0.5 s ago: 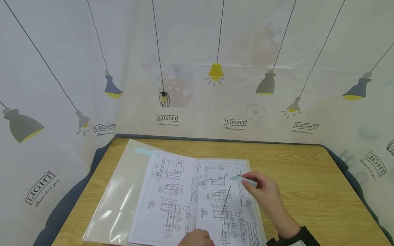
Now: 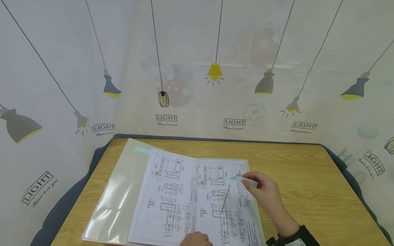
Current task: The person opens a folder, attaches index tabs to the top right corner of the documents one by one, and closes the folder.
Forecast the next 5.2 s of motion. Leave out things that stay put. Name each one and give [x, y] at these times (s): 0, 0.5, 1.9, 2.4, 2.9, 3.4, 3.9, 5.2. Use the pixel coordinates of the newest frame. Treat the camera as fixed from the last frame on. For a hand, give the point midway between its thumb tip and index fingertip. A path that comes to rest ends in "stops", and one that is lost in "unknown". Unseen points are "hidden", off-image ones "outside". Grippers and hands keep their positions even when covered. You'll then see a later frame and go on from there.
light blue index tab: [243, 179] [243, 180] [251, 177] [252, 172] [247, 166] stops
left hand: outside [219, 243] [199, 188] stops
right hand: [241, 176] [241, 176] [245, 173] [246, 165] [244, 160] stops

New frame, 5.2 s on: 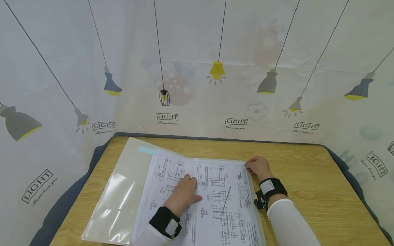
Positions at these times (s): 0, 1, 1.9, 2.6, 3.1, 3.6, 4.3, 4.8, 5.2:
left hand: [199, 190] [199, 190] [199, 190] [199, 190] [208, 189] [233, 182] [243, 174] stops

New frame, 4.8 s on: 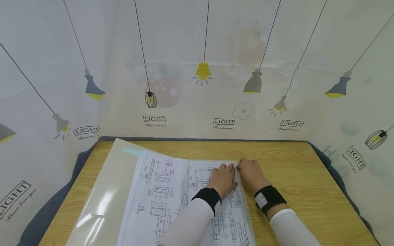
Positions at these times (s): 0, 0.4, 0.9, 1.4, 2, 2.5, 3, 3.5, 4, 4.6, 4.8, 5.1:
left hand: [235, 172] [234, 172] [234, 172] [234, 172] [228, 175] [215, 183] [188, 191] [184, 201] stops
right hand: [237, 167] [237, 167] [237, 167] [244, 168] [244, 168] [244, 167] [243, 168] [244, 168] [242, 167] [245, 186] [247, 193] [246, 198]

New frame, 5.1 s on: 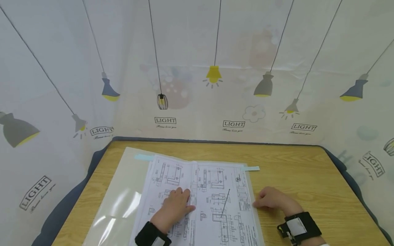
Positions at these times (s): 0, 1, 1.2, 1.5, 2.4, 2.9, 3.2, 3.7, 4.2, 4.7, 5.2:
beige folder with documents: [180, 204] [180, 204] [180, 204] [180, 204] [181, 202] [186, 200] [201, 200] [217, 197] [225, 200] [223, 202] [224, 202]
left hand: [193, 200] [191, 202] [181, 196] [140, 183] [113, 200] [133, 189] [154, 185] [204, 202] [207, 204] [209, 205] unknown

